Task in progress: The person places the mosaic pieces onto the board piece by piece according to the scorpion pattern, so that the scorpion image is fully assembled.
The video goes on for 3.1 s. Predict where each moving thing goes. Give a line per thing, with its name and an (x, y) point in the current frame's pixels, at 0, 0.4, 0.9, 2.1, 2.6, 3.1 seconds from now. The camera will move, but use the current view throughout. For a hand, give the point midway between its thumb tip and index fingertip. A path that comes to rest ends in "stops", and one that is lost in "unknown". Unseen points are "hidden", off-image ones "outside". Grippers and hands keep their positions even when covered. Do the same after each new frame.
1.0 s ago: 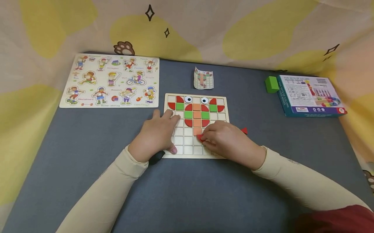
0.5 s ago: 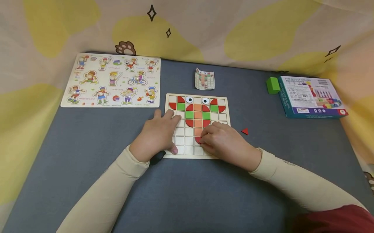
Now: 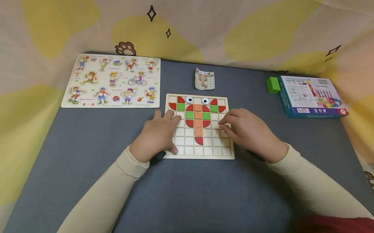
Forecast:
red triangle mosaic piece: (245, 132) (245, 132) (244, 132) (208, 142) stops
right hand: (218, 130) (246, 134) (244, 135) (209, 146) (240, 143) (240, 145)

